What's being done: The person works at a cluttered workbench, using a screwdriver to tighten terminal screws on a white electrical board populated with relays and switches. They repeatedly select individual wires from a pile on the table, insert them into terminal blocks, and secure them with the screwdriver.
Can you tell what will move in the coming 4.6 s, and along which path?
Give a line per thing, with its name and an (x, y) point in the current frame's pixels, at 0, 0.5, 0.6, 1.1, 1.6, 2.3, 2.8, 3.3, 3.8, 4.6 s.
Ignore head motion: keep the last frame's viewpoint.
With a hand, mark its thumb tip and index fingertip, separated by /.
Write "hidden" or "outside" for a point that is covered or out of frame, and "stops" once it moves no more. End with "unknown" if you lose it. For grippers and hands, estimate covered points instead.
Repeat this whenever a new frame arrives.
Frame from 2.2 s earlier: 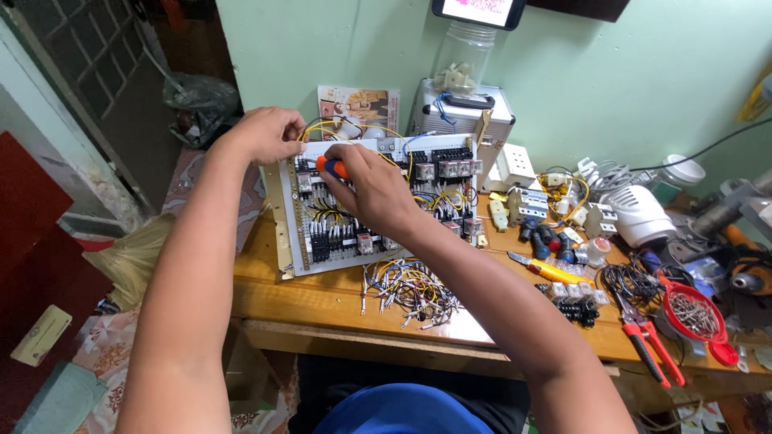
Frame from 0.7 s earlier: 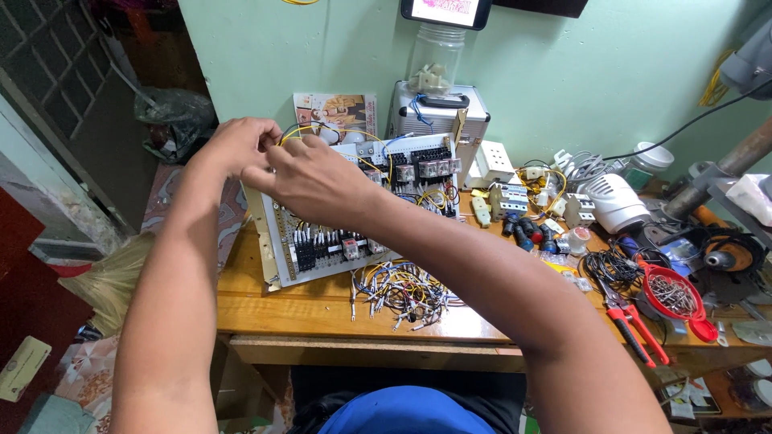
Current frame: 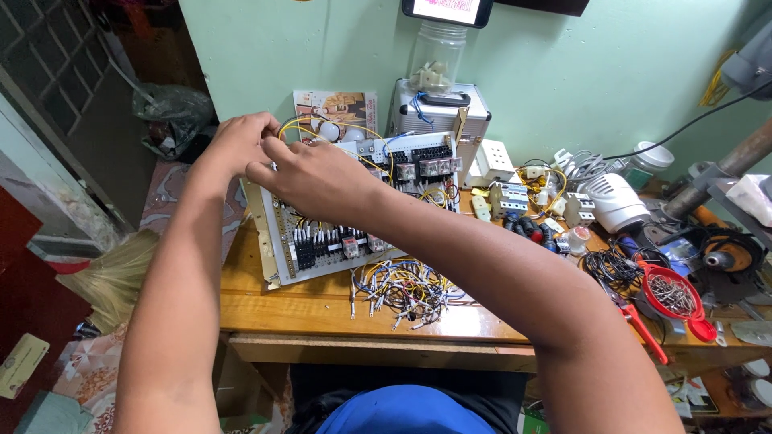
right hand: (282, 175)/(261, 165) (283, 178)/(263, 170) (278, 178)/(264, 171) (291, 175)/(265, 166) (284, 179)/(261, 169) (292, 179)/(267, 171) (294, 175)/(269, 158) (284, 172)/(266, 166) (267, 185)/(259, 172) (281, 172)/(264, 172)

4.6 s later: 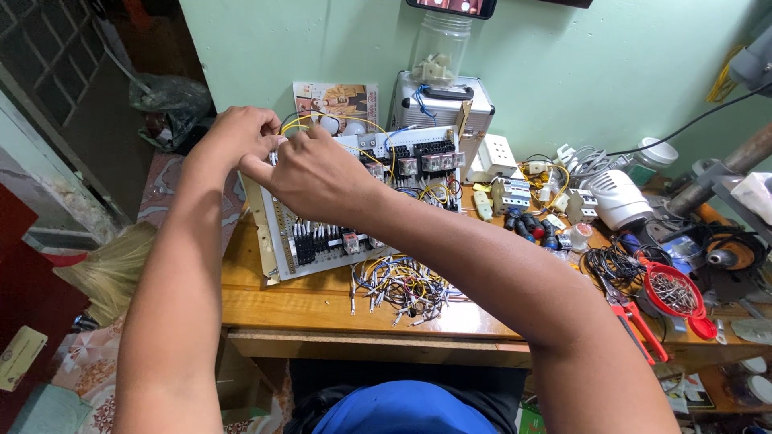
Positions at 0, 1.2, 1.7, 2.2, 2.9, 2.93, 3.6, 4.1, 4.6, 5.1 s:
right hand: (281, 165)/(263, 165) (262, 191)/(243, 183) (264, 187)/(241, 180) (279, 178)/(257, 171) (270, 177)/(264, 165) (272, 176)/(263, 166) (270, 180)/(259, 161) (280, 179)/(254, 171) (279, 179)/(254, 166) (279, 176)/(273, 165)

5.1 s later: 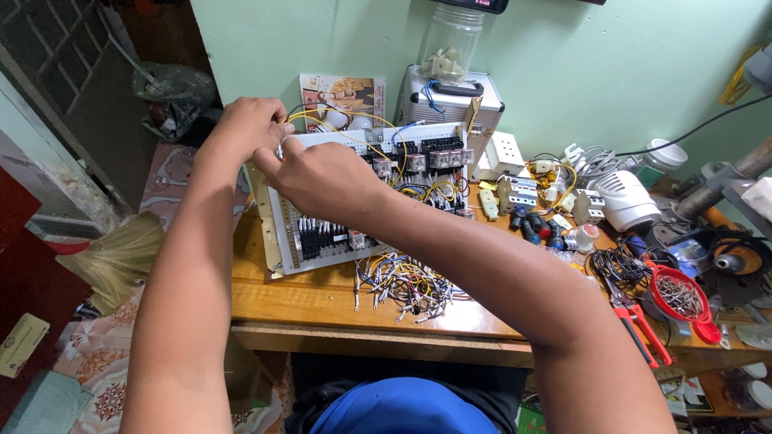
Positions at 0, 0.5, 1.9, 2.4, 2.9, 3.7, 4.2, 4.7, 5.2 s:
right hand: (286, 169)/(280, 158) (284, 168)/(277, 156) (286, 164)/(271, 136) (265, 172)/(277, 144) (262, 172)/(250, 171) (268, 188)/(258, 175) (281, 182)/(274, 168) (282, 180)/(262, 163) (272, 176)/(263, 156)

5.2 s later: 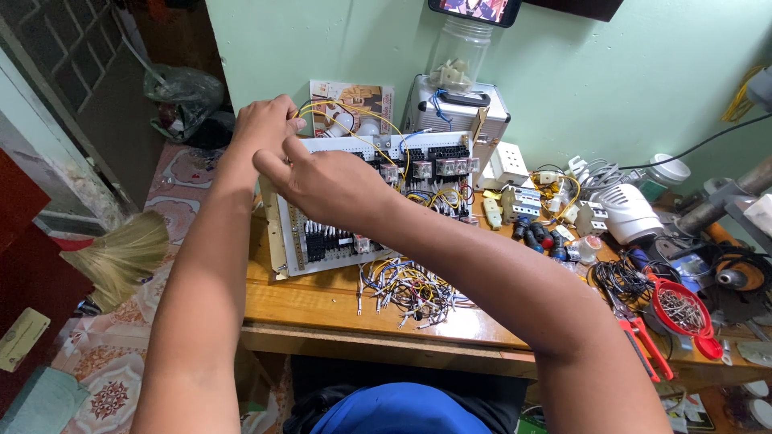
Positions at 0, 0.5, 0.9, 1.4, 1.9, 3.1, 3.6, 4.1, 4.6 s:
orange and blue screwdriver: hidden hidden hidden (421, 252) hidden (685, 416) (521, 346) stops
bunch of long yellow and black wires: (334, 102) (334, 105) (336, 104) (334, 106) (340, 102) (342, 106) (392, 33) hidden hidden
left hand: (300, 122)/(289, 122) (304, 120)/(289, 122) (303, 122)/(289, 123) (302, 120)/(293, 124) (306, 112)/(295, 115) (309, 118)/(298, 120) (359, 37)/(352, 46) unknown
right hand: (283, 178)/(275, 158) (292, 177)/(274, 163) (295, 169)/(281, 158) (389, 288)/(388, 249) (599, 418)/(606, 433) (706, 414)/(662, 428) (506, 322)/(501, 307) stops

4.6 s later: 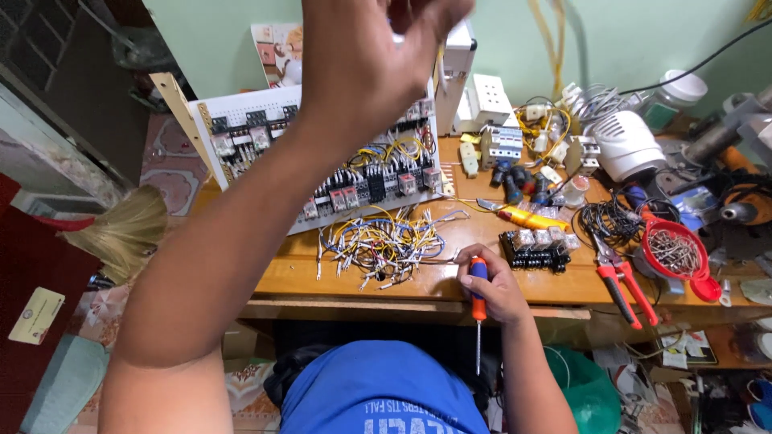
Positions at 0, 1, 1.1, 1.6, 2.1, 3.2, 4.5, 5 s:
orange and blue screwdriver: (479, 304) (476, 308) (473, 307) (469, 307) (455, 312) (459, 312) stops
white relay board on wooden stand: (323, 163) (323, 163) (323, 163) (323, 163) (323, 163) (323, 163) (323, 157) (319, 140)
bunch of long yellow and black wires: hidden (418, 241) (418, 241) (405, 258) stops
right hand: (461, 279)/(458, 260) (459, 280)/(457, 263) (457, 280)/(456, 263) (454, 281)/(452, 263) (429, 290)/(420, 268) (434, 288)/(427, 273) (442, 289)/(434, 267) (445, 287)/(438, 269)

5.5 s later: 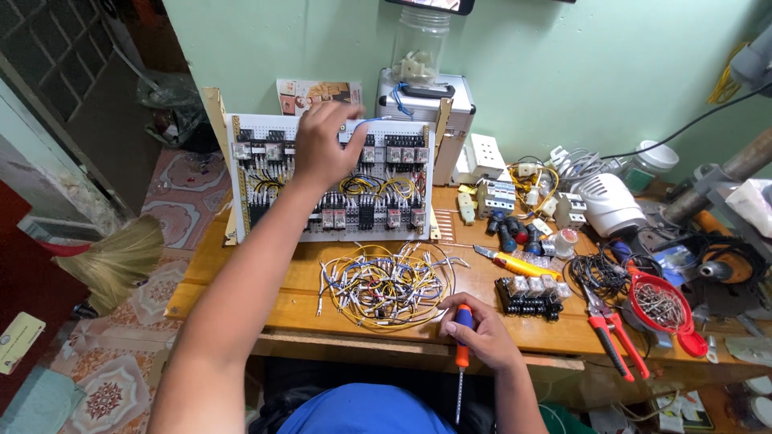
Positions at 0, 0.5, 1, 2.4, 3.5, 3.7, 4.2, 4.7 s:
orange and blue screwdriver: (462, 352) (461, 348) (463, 348) (460, 333) (451, 190) (449, 191) (443, 191) (440, 190)
left hand: (364, 126)/(363, 117) (371, 110)/(366, 117) (399, 174)/(404, 177) (421, 187)/(424, 175) (413, 186)/(414, 182) stops
right hand: (446, 325)/(440, 311) (446, 321)/(442, 308) (449, 320)/(444, 307) (475, 316)/(473, 304) (451, 186)/(463, 179) (446, 188)/(460, 182) (437, 190)/(451, 183) (432, 190)/(447, 183)

